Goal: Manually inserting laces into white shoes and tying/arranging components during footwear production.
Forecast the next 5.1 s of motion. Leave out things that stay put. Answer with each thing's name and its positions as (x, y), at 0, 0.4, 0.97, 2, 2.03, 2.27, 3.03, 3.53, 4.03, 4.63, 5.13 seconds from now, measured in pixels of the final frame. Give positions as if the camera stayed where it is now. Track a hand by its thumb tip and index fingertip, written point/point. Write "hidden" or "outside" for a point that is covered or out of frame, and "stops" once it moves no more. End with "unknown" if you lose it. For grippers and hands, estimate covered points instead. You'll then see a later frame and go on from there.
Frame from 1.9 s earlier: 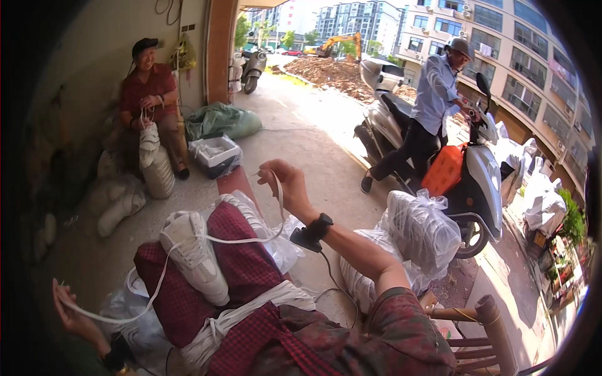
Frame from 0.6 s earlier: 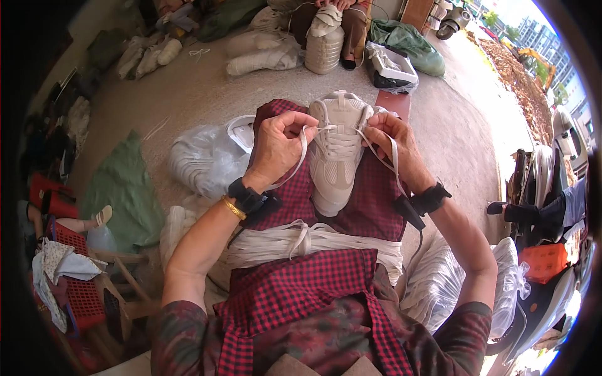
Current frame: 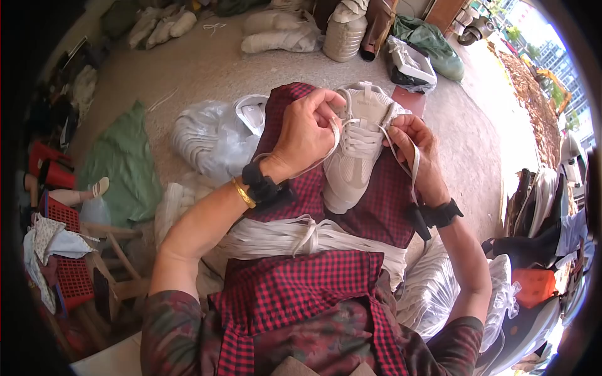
white sneaker upper: (357, 146) (362, 150) (346, 148) (364, 154) (361, 153) (357, 155) (362, 167) (357, 147) stops
white shoelace: (360, 132) (367, 132) (355, 127) (368, 141) (365, 140) (367, 137) (401, 161) (358, 122) (365, 125) stops
left hand: (339, 120)/(341, 105) (330, 123)/(347, 111) (320, 114)/(330, 116) (358, 123)/(354, 119) (359, 122)/(355, 119) (414, 99)/(407, 105) (427, 84)/(425, 101) (197, 41)/(203, 41) (332, 149)/(333, 133) (317, 106)/(315, 103) (314, 105)/(301, 110)
right hand: (393, 128)/(392, 124) (388, 138)/(391, 119) (372, 133)/(373, 124) (407, 91)/(401, 110) (409, 89)/(402, 109) (413, 97)/(397, 101) (389, 126)/(385, 131) (474, 114)/(460, 110) (419, 135)/(416, 126) (412, 150)/(406, 135) (403, 149)/(404, 142)

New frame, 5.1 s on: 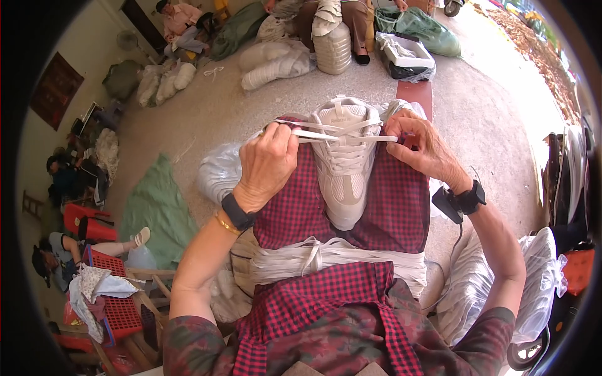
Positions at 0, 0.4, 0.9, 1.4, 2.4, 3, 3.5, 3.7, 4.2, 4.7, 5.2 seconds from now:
left hand: (294, 133)/(283, 141) (299, 128)/(299, 120) (241, 121)/(237, 123) (296, 148)/(299, 133) (192, 123)/(195, 113) (146, 133)/(147, 125) (307, 125)/(308, 119) (308, 138)/(307, 133) (307, 133)/(306, 128) (312, 131)/(311, 126) (322, 134)/(322, 124)
right hand: (392, 148)/(393, 141) (393, 123)/(389, 112) (404, 111)/(406, 113) (464, 101)/(468, 102) (484, 87)/(480, 81) (530, 102)/(528, 89) (379, 130)/(375, 125) (383, 134)/(382, 126) (375, 136)/(379, 126) (379, 133)/(376, 114) (382, 131)/(371, 111)

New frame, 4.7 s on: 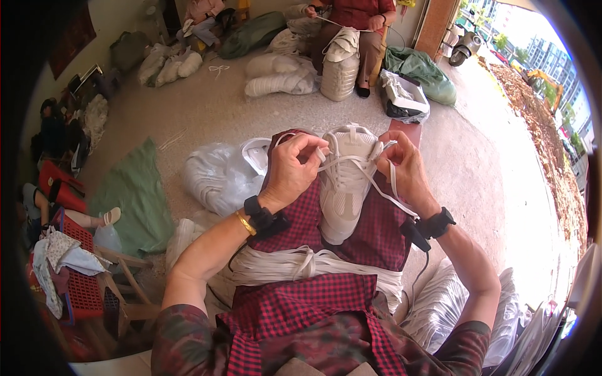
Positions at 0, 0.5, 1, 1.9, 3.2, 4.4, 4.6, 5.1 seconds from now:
left hand: (324, 148)/(323, 144) (331, 153)/(334, 144) (320, 151)/(331, 149) (354, 123)/(351, 124) (239, 59)/(251, 59) (270, 140)/(275, 128) (243, 132)/(249, 125) (235, 128)/(244, 121)
right hand: (380, 163)/(380, 146) (383, 161)/(377, 142) (377, 163)/(376, 155) (354, 158)/(358, 146) (448, 110)/(430, 115) (431, 154)/(428, 149) (456, 147)/(455, 143) (425, 160)/(423, 158)

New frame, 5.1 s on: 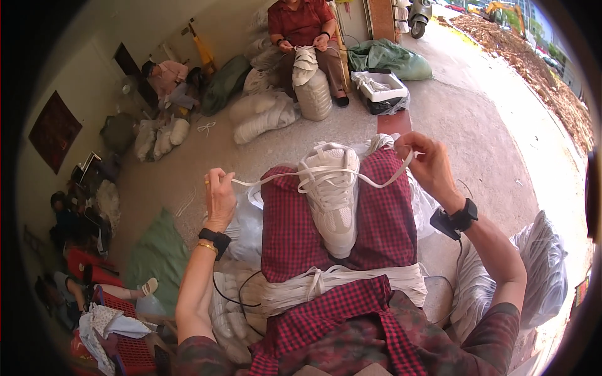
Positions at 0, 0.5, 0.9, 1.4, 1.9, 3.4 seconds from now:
left hand: (227, 183)/(233, 174) (331, 163)/(336, 159) (335, 166)/(341, 162) (312, 156)/(315, 153) (273, 169)/(276, 164) (315, 178)/(313, 175)
right hand: (400, 149)/(399, 148) (359, 167)/(359, 160) (358, 170)/(359, 167) (354, 167)/(348, 164) (382, 153)/(368, 141) (323, 173)/(311, 157)

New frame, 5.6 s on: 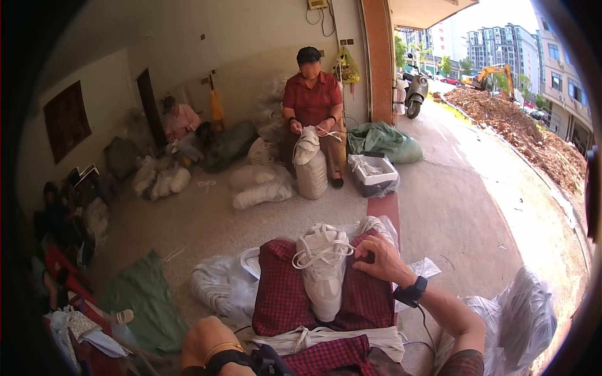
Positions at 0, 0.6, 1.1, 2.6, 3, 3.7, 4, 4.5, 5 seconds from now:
right hand: (357, 267)/(360, 256) (357, 266)/(361, 257) (357, 266)/(361, 256) (363, 258)/(369, 254) (495, 308)/(484, 289) (492, 256)/(533, 251) (520, 132)/(504, 122) (373, 145)/(362, 151) (395, 153)/(387, 155)

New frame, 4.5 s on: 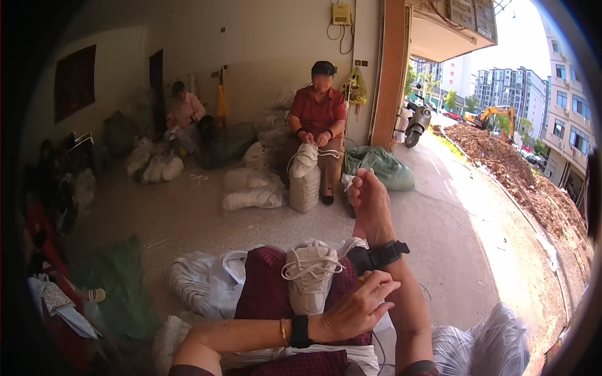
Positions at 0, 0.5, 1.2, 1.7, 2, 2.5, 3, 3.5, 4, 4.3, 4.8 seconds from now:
white sneaker upper: (309, 277) (309, 277) (309, 277) (309, 277) (309, 277) (309, 277) (309, 277) (307, 271) (299, 283) (302, 282) (388, 224)
white shoelace: (310, 267) (310, 267) (310, 267) (310, 267) (310, 267) (310, 267) (310, 267) (315, 258) (298, 275) (303, 272) (398, 211)
left hand: (391, 307)/(399, 284) (402, 314)/(405, 286) (389, 297)/(396, 261) (289, 266)/(292, 249) (260, 264)/(247, 255) (269, 293)/(249, 263) (267, 287)/(250, 256) (258, 271)/(251, 251) (266, 268)/(267, 254) (269, 275)/(272, 264) (301, 251)/(295, 257)
right hand: (373, 171)/(362, 175) (390, 182)/(383, 183) (400, 178)/(399, 175) (420, 209)/(412, 209) (401, 226)/(395, 231) (361, 200)/(358, 205) (326, 221)/(326, 226) (332, 231)/(328, 228) (312, 253)/(315, 242) (315, 260)/(319, 246) (404, 223)/(401, 208)

